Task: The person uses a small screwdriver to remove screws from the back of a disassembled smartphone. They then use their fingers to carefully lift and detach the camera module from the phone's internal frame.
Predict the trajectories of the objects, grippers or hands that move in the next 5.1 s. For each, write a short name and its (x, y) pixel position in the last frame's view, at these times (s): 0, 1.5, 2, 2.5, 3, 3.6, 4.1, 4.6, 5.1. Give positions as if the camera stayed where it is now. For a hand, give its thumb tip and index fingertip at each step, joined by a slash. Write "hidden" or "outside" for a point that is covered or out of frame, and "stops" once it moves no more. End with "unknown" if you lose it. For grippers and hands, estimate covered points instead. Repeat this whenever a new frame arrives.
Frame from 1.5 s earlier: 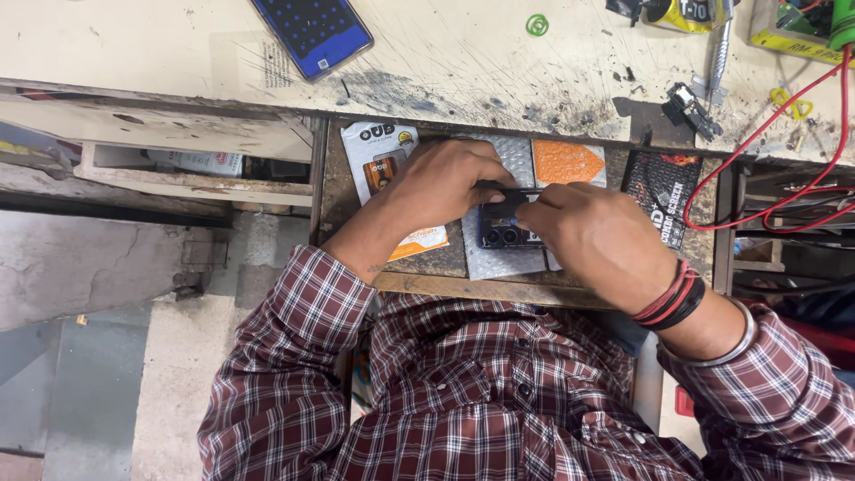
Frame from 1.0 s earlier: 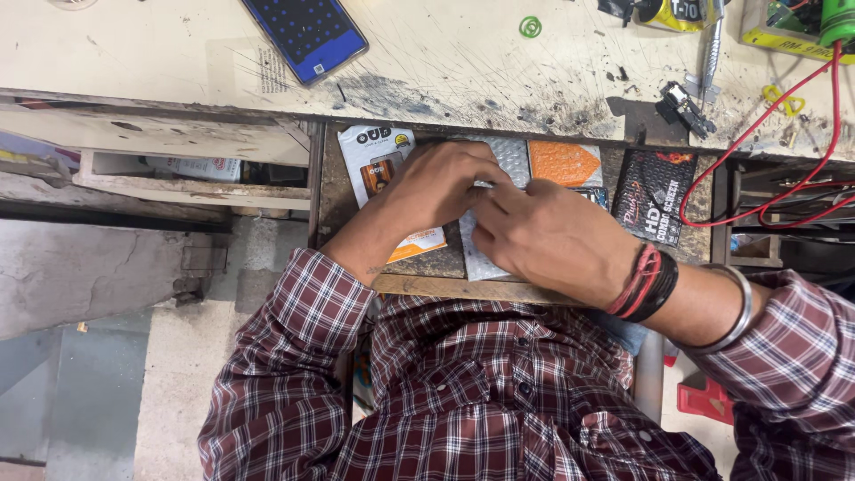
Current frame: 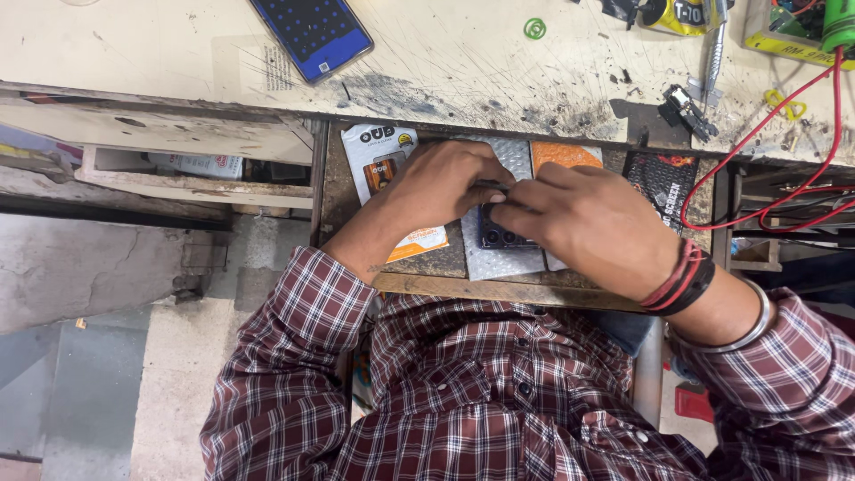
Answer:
small blue screwdriver: (500, 188) (597, 198) (602, 195) (557, 223) (526, 222) hidden hidden hidden hidden
disassembled black smartphone: (505, 227) (551, 215) (551, 215) (541, 212) (531, 210) (530, 210) (543, 204) stops
left hand: (499, 202)/(511, 184) (332, 23)/(326, 10) (434, 100)/(440, 83) (518, 204)/(513, 186) (510, 205)/(511, 183) (508, 204)/(507, 182) (513, 201)/(512, 182) stops
right hand: (539, 231)/(505, 212) (610, 202)/(615, 194) (609, 201)/(615, 194) (579, 233)/(566, 216) (559, 236)/(537, 219) (550, 253)/(526, 231) (526, 253)/(538, 251) (526, 253)/(536, 247) (530, 260)/(542, 252)

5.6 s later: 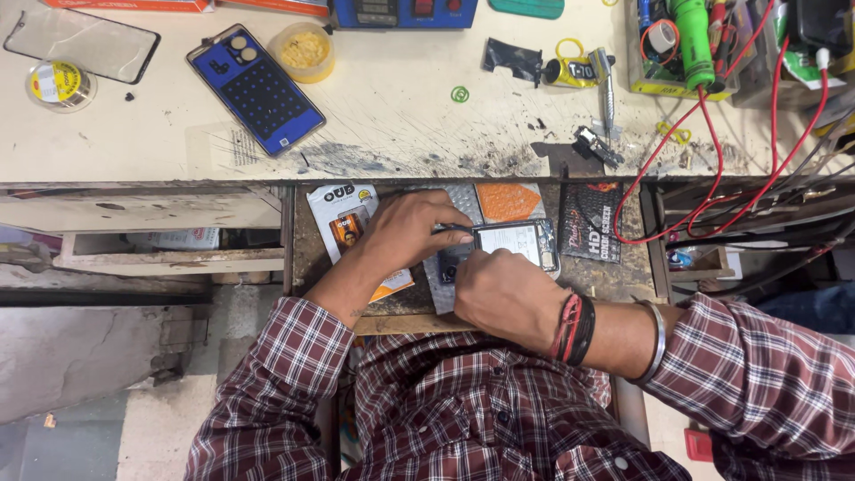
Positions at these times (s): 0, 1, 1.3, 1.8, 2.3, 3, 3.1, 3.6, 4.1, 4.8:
small blue screwdriver: hidden hidden hidden hidden hidden hidden hidden hidden (471, 232) (482, 277)
disassembled black smartphone: (497, 244) (495, 237) (493, 235) (500, 232) (500, 233) (486, 242) (487, 238) (486, 240) (476, 251) (490, 255)
right hand: (486, 298)/(498, 289) (478, 285)/(490, 276) (477, 286)/(489, 276) (478, 280)/(490, 271) (475, 287)/(484, 279) (484, 285)/(482, 273) (484, 283)/(481, 273) (485, 289)/(481, 279) (502, 292)/(477, 279) (516, 286)/(494, 272)

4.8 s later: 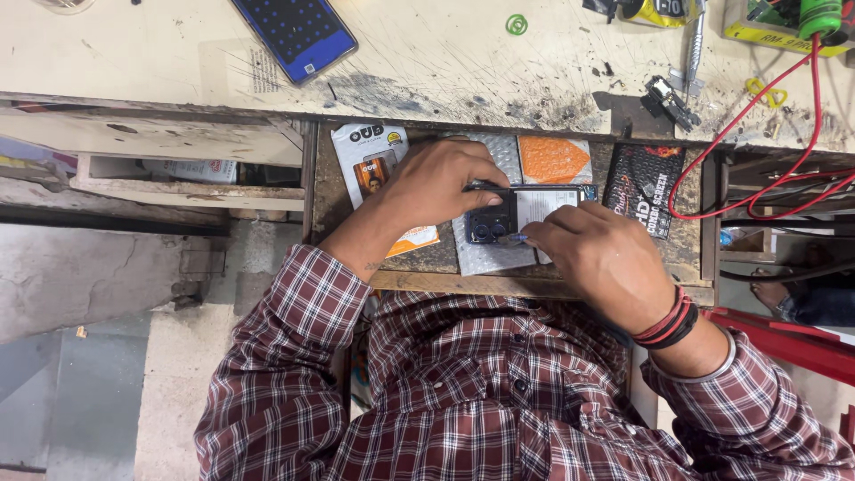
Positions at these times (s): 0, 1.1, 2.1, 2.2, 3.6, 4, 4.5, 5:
small blue screwdriver: (518, 238) hidden (500, 239) (506, 237) hidden hidden hidden hidden
disassembled black smartphone: (529, 214) (529, 207) (521, 213) (523, 214) (475, 227) (573, 191) (492, 213) (480, 216)
left hand: (497, 207)/(505, 187) (493, 207)/(501, 186) (495, 210)/(501, 187) (494, 210)/(501, 187) (475, 183)/(485, 185) (471, 182)/(488, 185) (481, 191)/(493, 183) (487, 191)/(498, 183)
right hand: (556, 252)/(533, 234) (516, 259)/(523, 248) (547, 252)/(513, 232) (549, 253)/(520, 232) (497, 223)/(501, 218) (486, 223)/(497, 220) (522, 216)/(516, 213) (509, 236)/(512, 232)

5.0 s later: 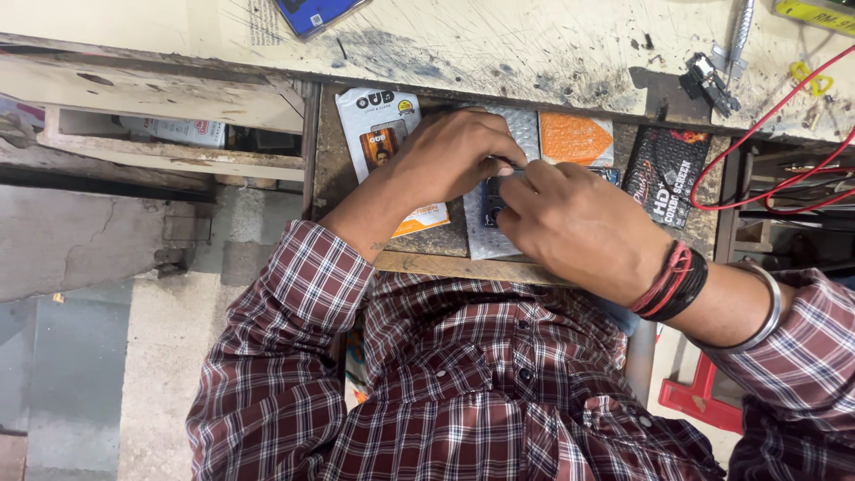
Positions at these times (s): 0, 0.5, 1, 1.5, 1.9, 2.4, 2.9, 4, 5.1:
disassembled black smartphone: (500, 200) (542, 180) (592, 184) (582, 187) (592, 189) (593, 190) (606, 197) (535, 206) (572, 183)
left hand: (509, 174)/(521, 166) (504, 173)/(521, 169) (511, 179)/(529, 167) (511, 181)/(528, 169) (508, 181)/(524, 168) (501, 180)/(525, 171) (503, 189)/(522, 175) (541, 199)/(557, 177) (547, 188)/(558, 181)
right hand: (537, 227)/(541, 222) (531, 229)/(539, 219) (532, 232)/(546, 223) (530, 237)/(545, 232) (533, 228)/(549, 217) (527, 240)/(543, 232) (536, 248)/(546, 240) (533, 150)/(543, 101) (565, 217)/(574, 176)

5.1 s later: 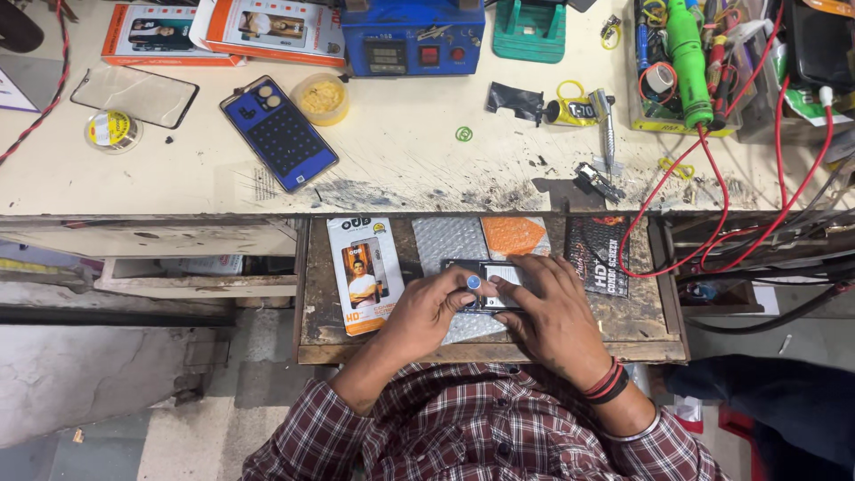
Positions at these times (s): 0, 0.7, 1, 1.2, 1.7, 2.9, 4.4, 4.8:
left hand: (475, 293)/(484, 286) (469, 300)/(470, 294) (462, 302)/(469, 293) (454, 301)/(458, 295) (446, 299)/(455, 300) (447, 300)/(449, 294) (447, 301)/(450, 277) (455, 294)/(449, 276)
right hand: (498, 317)/(497, 280) (495, 322)/(494, 285) (484, 327)/(486, 289) (453, 309)/(450, 289) (459, 298)/(441, 294) (444, 309)/(443, 292) (454, 303)/(440, 280) (459, 316)/(449, 295)

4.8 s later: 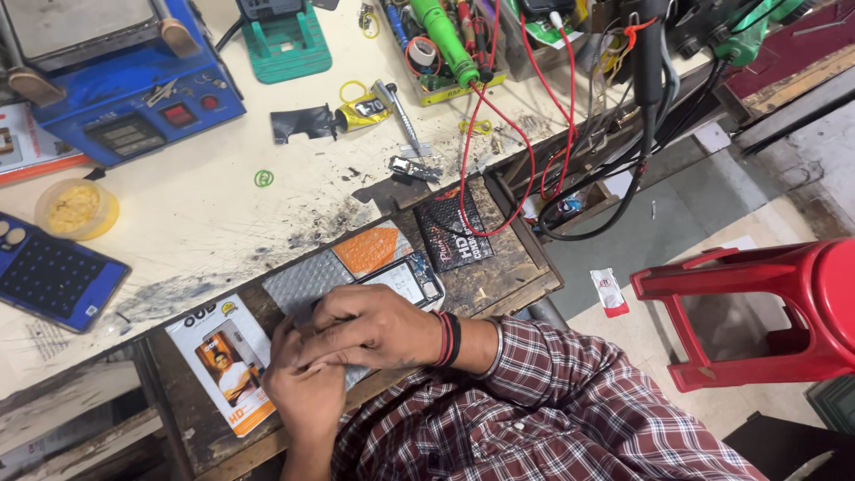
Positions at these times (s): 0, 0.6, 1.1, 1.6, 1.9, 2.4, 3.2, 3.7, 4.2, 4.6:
small blue screwdriver: hidden (320, 331) (323, 328) (327, 325) (329, 323) (328, 315) (330, 314) (327, 336) stops
disassembled black smartphone: (387, 290) (387, 290) (387, 290) (387, 290) (387, 290) (387, 300) (389, 298) (373, 303) stops
left hand: (332, 338)/(314, 326) (331, 336)/(310, 313) (334, 329)/(323, 313) (359, 332)/(308, 302) (352, 349)/(297, 302) (345, 364)/(308, 319) stops
right hand: (325, 372)/(300, 359) (324, 347)/(304, 322) (333, 345)/(313, 326) (329, 331)/(301, 318) (333, 328)/(307, 310) (332, 314)/(309, 293) (333, 306)/(314, 288) (327, 336)/(321, 321) (336, 333)/(329, 316) (332, 336)/(321, 318)

